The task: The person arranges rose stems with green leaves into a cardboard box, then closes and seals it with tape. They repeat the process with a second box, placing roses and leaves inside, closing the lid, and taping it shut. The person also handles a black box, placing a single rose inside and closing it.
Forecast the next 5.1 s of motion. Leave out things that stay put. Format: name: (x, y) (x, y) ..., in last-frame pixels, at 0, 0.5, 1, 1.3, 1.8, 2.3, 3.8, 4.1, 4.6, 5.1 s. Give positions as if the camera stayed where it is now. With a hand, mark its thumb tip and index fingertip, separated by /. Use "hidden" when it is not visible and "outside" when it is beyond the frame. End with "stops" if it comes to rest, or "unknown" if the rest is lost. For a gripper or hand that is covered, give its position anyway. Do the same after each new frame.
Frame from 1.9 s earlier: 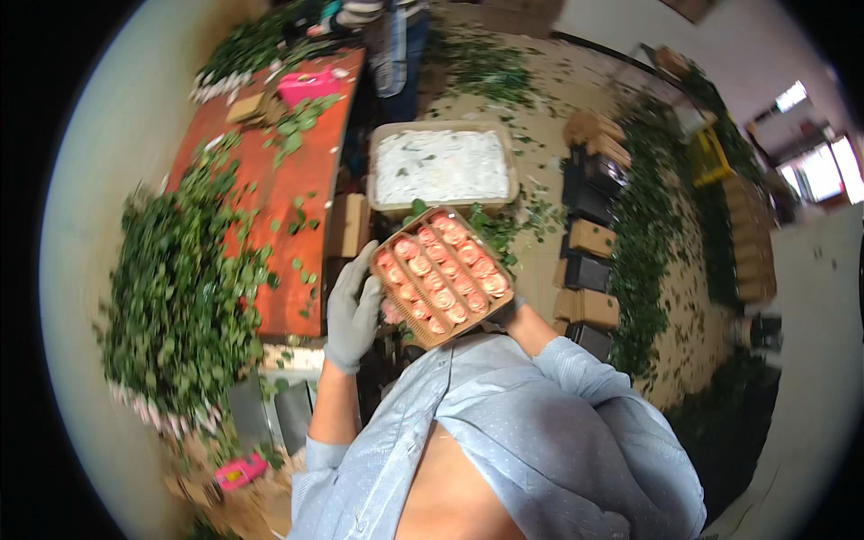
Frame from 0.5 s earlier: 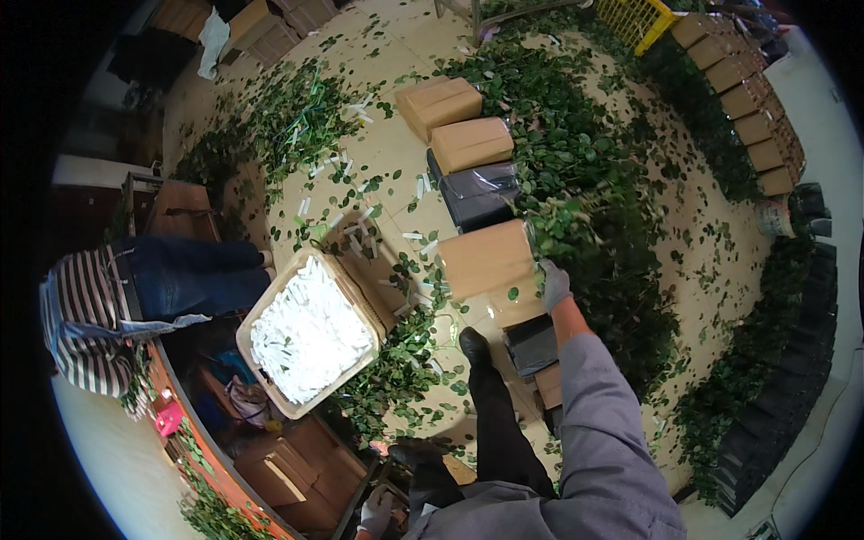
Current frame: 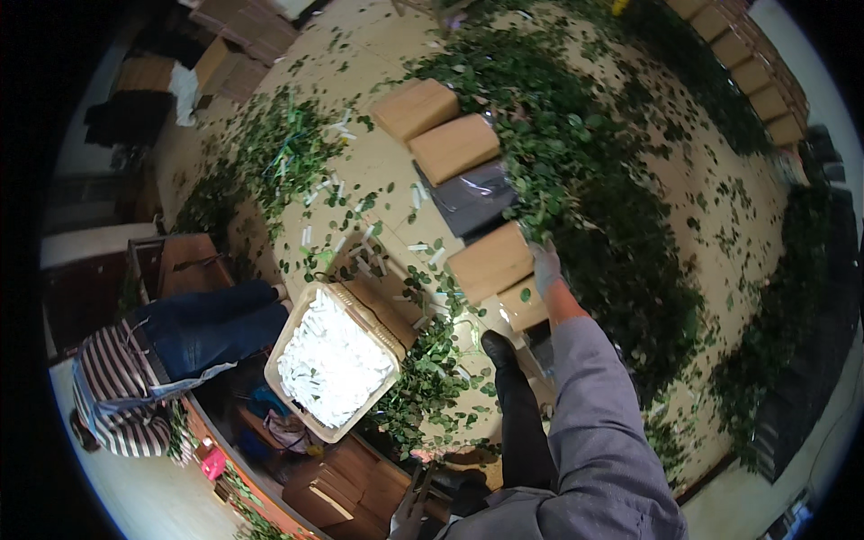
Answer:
rose bouquet wrapped in brown cardboard: (508, 254) (500, 258) (501, 253) (496, 248) (518, 276) (637, 426) (617, 396) (617, 396) hidden hidden
left hand: (428, 511)/(423, 497) (432, 497)/(433, 489) (432, 502)/(431, 499) (425, 489)/(423, 485) (411, 474)/(409, 469) (495, 435)/(494, 416) (454, 491)/(445, 481) (494, 514)/(489, 504) (508, 519)/(515, 510) (475, 534)/(478, 524)
right hand: (530, 243)/(538, 232) (512, 309)/(519, 308) (521, 245)/(522, 251) (524, 232)/(519, 247) (534, 281)/(540, 275) (645, 440)/(646, 430) (582, 477)/(586, 473) (630, 404)/(631, 404) (488, 463)/(483, 445) (454, 488)/(449, 473)

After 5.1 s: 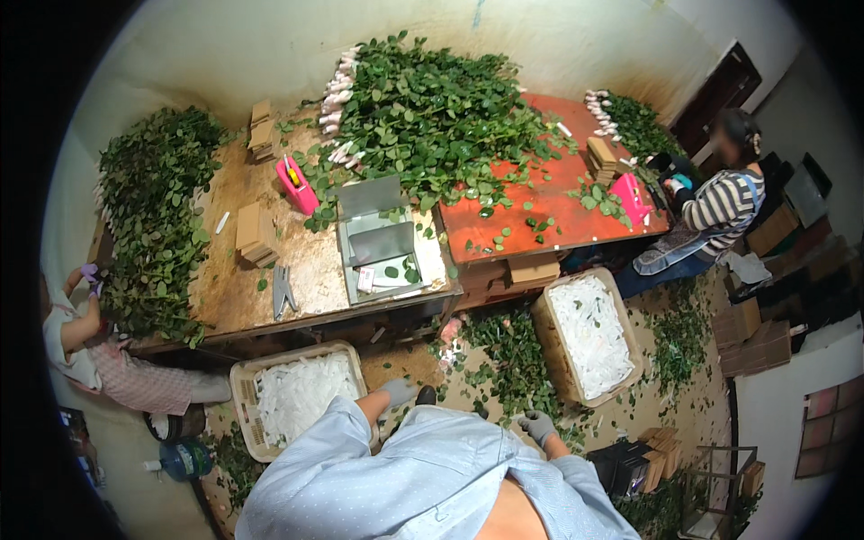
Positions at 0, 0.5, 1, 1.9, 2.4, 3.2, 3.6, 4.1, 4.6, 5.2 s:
black corrugated wrapping sheet: hidden hidden hidden (325, 389) (321, 414) (451, 354) (499, 288) (456, 228) (398, 220) (355, 199)
left hand: (418, 390)/(412, 388) (387, 427)/(387, 438) (462, 457)/(444, 462) (370, 456)/(384, 447) (291, 422)/(280, 419) (398, 416)/(412, 378) (426, 386)/(411, 353) (434, 326)/(406, 300) (381, 271)/(386, 252) (357, 273)/(355, 285)
right hand: (517, 420)/(523, 416) (478, 370)/(481, 369) (378, 354)/(378, 342) (395, 387)/(379, 394) (413, 396)/(397, 401) (503, 310)/(450, 252) (593, 204)/(586, 194) (576, 146)/(567, 131) (400, 159)/(408, 154) (365, 210)/(360, 200)

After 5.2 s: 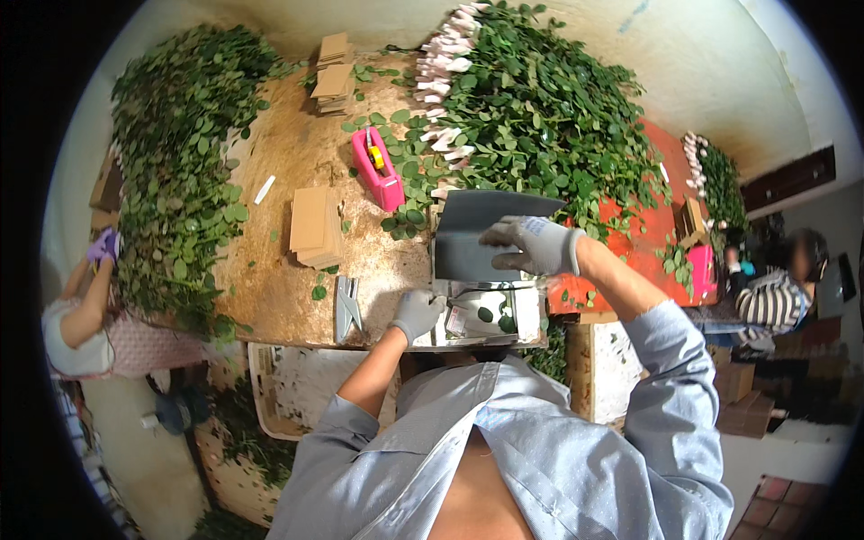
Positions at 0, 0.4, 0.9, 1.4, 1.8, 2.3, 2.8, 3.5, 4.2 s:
black corrugated wrapping sheet: (483, 240) (477, 246) (470, 267) (477, 255) (478, 247) (496, 226) (483, 269) (482, 237) (481, 250)
small brown cardboard divider: (311, 219) (311, 219) (311, 219) (311, 219) (311, 219) (311, 219) (311, 219) (311, 219) (290, 204)
left hand: (445, 301)/(437, 309) (436, 304)/(431, 314) (412, 314)/(413, 298) (460, 266)/(460, 264) (493, 309)/(487, 296) (516, 242)/(525, 209) (476, 234)/(454, 228) (488, 295)/(474, 292) (311, 222)/(261, 207)
right hand: (498, 264)/(488, 241) (470, 270)/(457, 254) (461, 291)/(443, 267) (454, 289)/(440, 261) (454, 285)/(441, 264) (460, 288)/(452, 273) (458, 292)/(443, 267) (468, 284)/(451, 260) (469, 289)/(452, 264)

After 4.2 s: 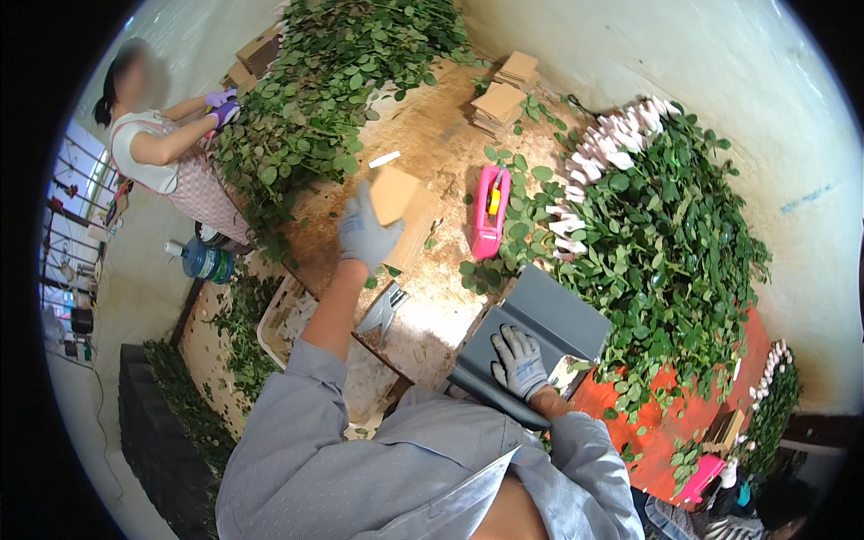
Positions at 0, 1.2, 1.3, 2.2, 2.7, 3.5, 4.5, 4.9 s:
small brown cardboard divider: (393, 194) (493, 343) (494, 347) (495, 344) stops
pink rose with leafy stem: hidden hidden hidden hidden hidden (690, 334) (574, 393) (557, 398)
white mesh bud sleeve: hidden hidden hidden hidden hidden (616, 242) (491, 330) (471, 365)
left hand: (402, 222)/(367, 179) (475, 355)/(475, 355) (473, 356)/(473, 356) (471, 340)/(486, 337) (466, 347)/(480, 342) (468, 347)/(483, 339) (469, 351)/(474, 346) (460, 358)/(457, 352)
right hand: (497, 368)/(498, 338) (497, 360)/(499, 344) (499, 353)/(498, 347) (507, 337)/(514, 343) (605, 333)/(609, 333) (697, 358)/(708, 347) (504, 351)/(509, 342) (487, 377)/(488, 363)

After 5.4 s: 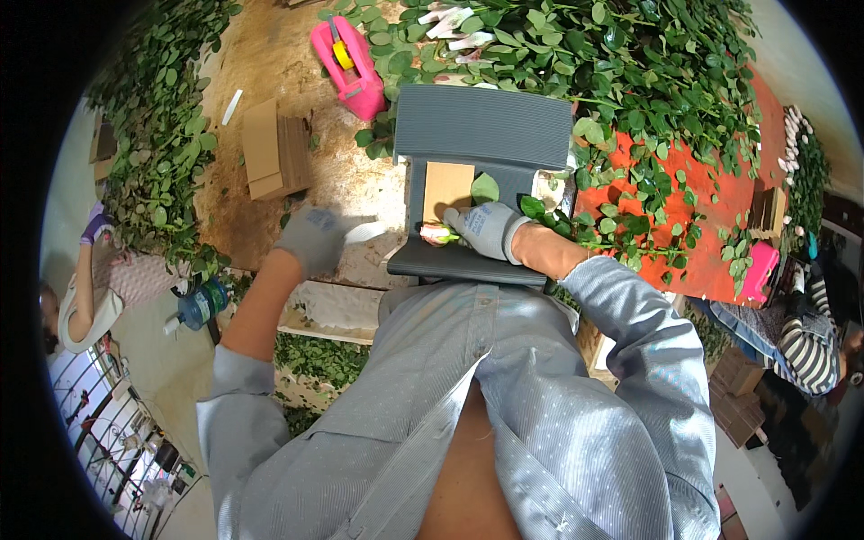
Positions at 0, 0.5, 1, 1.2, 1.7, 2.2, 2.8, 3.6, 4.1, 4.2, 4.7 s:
pink rose with leafy stem: hidden hidden hidden hidden (620, 111) (562, 192) (565, 209) (555, 217) (563, 220) (562, 222) (573, 209)
white mesh bud sleeve: hidden hidden hidden hidden (490, 76) (409, 180) (429, 205) (365, 198) (351, 200) stops
left hand: (343, 246)/(347, 243) (382, 273)/(380, 231) (435, 277)/(446, 245) (436, 276)/(443, 249) (432, 277)/(442, 252) (440, 272)/(444, 243) (440, 277)/(445, 250) (358, 213)/(351, 201) (441, 281)/(450, 239) (441, 281)/(451, 240) (441, 282)/(445, 244)
right hand: (465, 230)/(448, 215) (454, 231)/(447, 219) (453, 226)/(445, 210) (548, 85)/(546, 68) (613, 126)/(610, 115) (582, 211)/(574, 194) (461, 206)/(457, 194) (459, 217)/(445, 201) (456, 218)/(447, 208) (457, 217)/(448, 206) (465, 200)/(463, 182)

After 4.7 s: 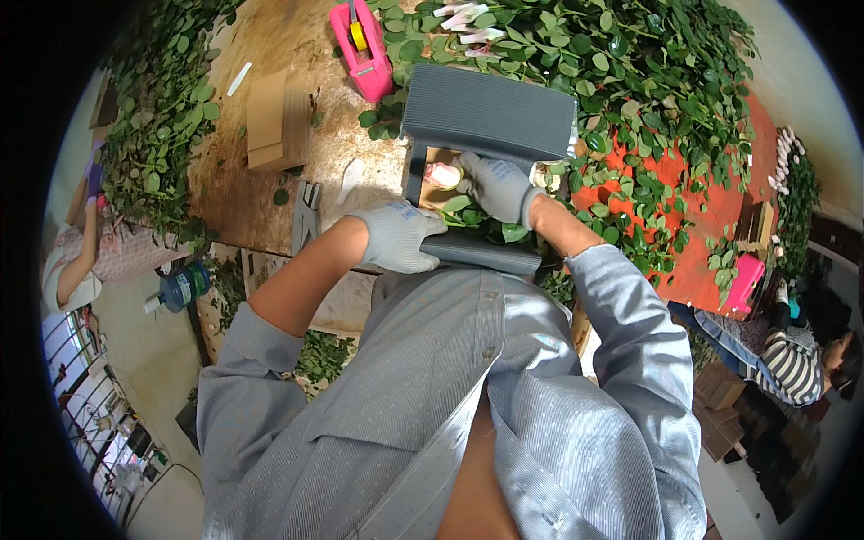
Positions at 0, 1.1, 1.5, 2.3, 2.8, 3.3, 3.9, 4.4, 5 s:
pink rose with leafy stem: (567, 202) (549, 178) (612, 220) (603, 268) (603, 258) (611, 266) (606, 258) (606, 260) (595, 261)
left hand: (433, 265)/(439, 229) (538, 172)/(543, 133) (606, 213)/(628, 165) (606, 231)/(626, 201) (592, 226)/(626, 188) (617, 230)/(646, 192) (607, 233)/(632, 194) (611, 231)/(639, 186) (598, 226)/(616, 199)
right hand: (461, 188)/(460, 170) (544, 191)/(578, 144) (609, 207)/(709, 156) (630, 260)/(712, 210) (661, 266)/(697, 262) (640, 264)/(689, 256) (658, 259)/(686, 241) (657, 256)/(689, 246) (618, 267)/(672, 237)

